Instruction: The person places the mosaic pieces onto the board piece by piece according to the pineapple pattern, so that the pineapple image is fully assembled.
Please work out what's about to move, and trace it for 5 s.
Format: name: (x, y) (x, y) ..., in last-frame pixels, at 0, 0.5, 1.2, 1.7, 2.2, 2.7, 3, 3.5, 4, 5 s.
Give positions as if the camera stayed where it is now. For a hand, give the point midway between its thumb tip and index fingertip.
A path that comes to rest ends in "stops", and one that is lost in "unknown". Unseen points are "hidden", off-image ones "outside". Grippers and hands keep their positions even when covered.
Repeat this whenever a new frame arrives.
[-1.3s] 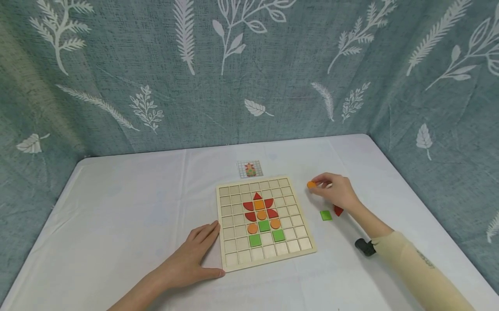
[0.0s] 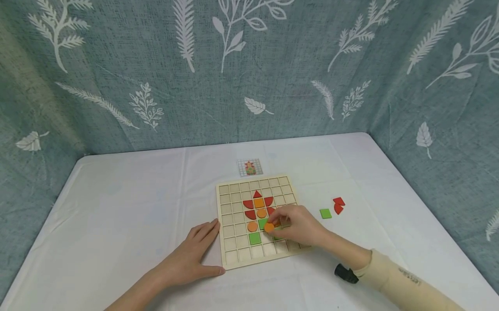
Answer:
green square mosaic piece: (325, 213) (325, 213) (325, 213) (325, 213) (325, 213) (325, 213) (326, 213) (324, 212) (308, 215) (278, 230)
right hand: (258, 227) (256, 233) (256, 234) (272, 222) (300, 209) (314, 210) (314, 212) (312, 211) (297, 214) (268, 229)

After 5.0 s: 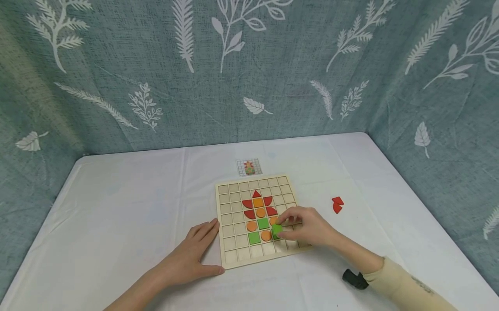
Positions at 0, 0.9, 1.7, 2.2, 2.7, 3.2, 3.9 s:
green square mosaic piece: (277, 230) (268, 246) stops
right hand: (267, 228) (258, 244) (260, 246) (266, 234) (296, 208) (324, 198) (328, 198)

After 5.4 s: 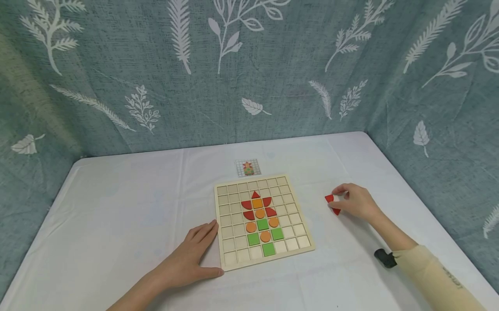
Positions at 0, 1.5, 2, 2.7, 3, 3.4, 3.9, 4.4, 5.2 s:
red quarter-circle mosaic piece: (329, 199) (297, 207) (285, 227) (280, 245) stops
right hand: (319, 197) (288, 207) (275, 226) (270, 243) (271, 245) stops

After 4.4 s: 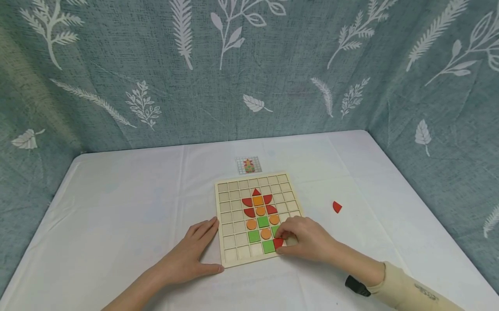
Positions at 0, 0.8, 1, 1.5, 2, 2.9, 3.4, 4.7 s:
red quarter-circle mosaic piece: (337, 206) (337, 206) (337, 206) (337, 206) (337, 206) (338, 207) (337, 207) (295, 210)
right hand: (267, 243) (269, 244) (271, 241) (292, 219) (321, 207) (327, 208) (326, 208) (285, 211)

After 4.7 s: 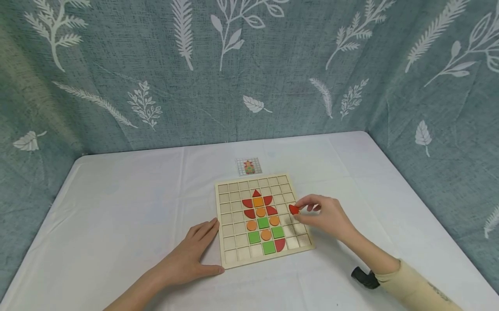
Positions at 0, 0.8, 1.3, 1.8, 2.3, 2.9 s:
red quarter-circle mosaic piece: (294, 209) (269, 227) (258, 242) (257, 251) stops
right hand: (284, 210) (260, 227) (250, 241) (248, 249) stops

